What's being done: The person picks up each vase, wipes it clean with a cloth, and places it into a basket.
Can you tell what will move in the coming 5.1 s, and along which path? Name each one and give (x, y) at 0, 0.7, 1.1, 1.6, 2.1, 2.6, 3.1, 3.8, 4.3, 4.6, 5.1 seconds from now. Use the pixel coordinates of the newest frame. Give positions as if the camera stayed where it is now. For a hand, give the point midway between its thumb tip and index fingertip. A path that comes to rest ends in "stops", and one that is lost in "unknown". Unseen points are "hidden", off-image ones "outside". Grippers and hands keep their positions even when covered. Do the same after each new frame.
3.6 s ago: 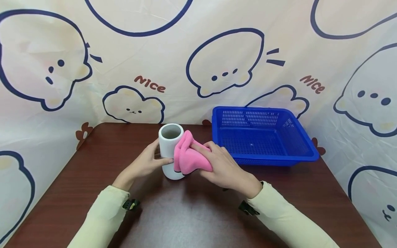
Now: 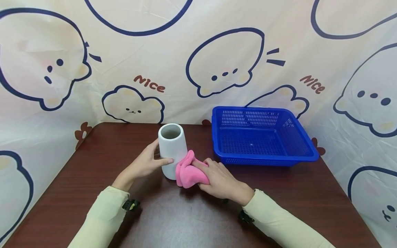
pink cloth: (190, 172) (191, 177) (191, 180) (191, 182) (193, 181) (195, 182) (194, 181) (195, 178) (196, 171) (196, 163) (194, 154)
right hand: (191, 173) (192, 179) (192, 181) (193, 182) (194, 182) (196, 182) (197, 184) (198, 179) (197, 172) (197, 165) (196, 157)

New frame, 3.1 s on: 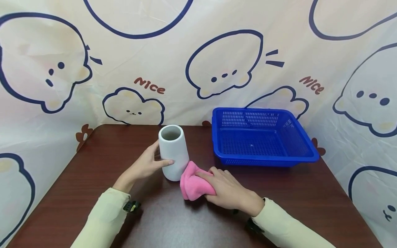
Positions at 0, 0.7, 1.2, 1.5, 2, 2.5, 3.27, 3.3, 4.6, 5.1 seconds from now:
pink cloth: (195, 183) (195, 179) (196, 172) (196, 164) (194, 155) (191, 152) (188, 153) (189, 153) (189, 159) (189, 160)
right hand: (197, 185) (198, 180) (197, 173) (197, 166) (196, 158) (191, 155) (189, 156) (190, 156) (190, 160) (190, 162)

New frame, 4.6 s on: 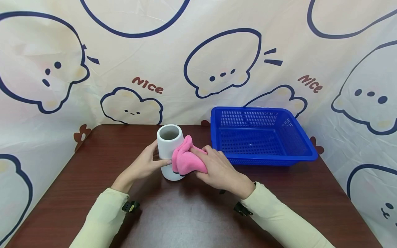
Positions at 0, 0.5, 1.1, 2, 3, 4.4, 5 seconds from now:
pink cloth: (187, 158) (187, 160) (187, 164) (189, 170) (190, 178) (194, 178) (194, 177)
right hand: (189, 160) (189, 162) (189, 165) (190, 173) (192, 180) (196, 180) (197, 178)

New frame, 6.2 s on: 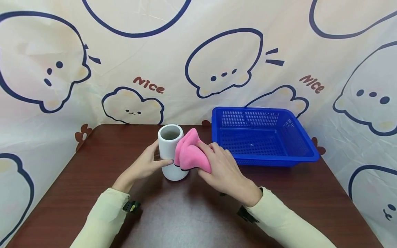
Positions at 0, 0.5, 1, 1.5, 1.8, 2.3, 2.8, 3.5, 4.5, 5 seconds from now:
pink cloth: (191, 152) (189, 151) (188, 154) (188, 157) (188, 159) (188, 161) (189, 164) (189, 169) (190, 177) (190, 179)
right hand: (195, 155) (192, 154) (192, 157) (191, 160) (191, 161) (191, 164) (191, 168) (191, 173) (193, 180) (193, 183)

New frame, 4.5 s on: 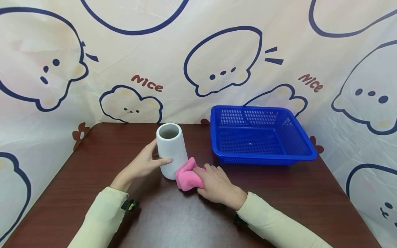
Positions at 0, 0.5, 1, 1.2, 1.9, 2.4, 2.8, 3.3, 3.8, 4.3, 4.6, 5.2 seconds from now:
pink cloth: (189, 176) (189, 178) (190, 179) (190, 179) (192, 178) (194, 176) (194, 174) (194, 170) (194, 165) (192, 159) (189, 153) (188, 148)
right hand: (192, 179) (192, 182) (193, 182) (193, 182) (195, 181) (196, 179) (196, 176) (196, 173) (195, 168) (195, 162) (192, 158) (190, 152)

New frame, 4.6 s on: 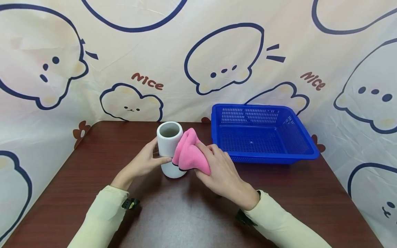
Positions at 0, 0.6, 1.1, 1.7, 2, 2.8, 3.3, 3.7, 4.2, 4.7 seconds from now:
right hand: (193, 156) (190, 151) (188, 150) (187, 151) (187, 151) (187, 154) (188, 153) (189, 154) (189, 158) (190, 161)

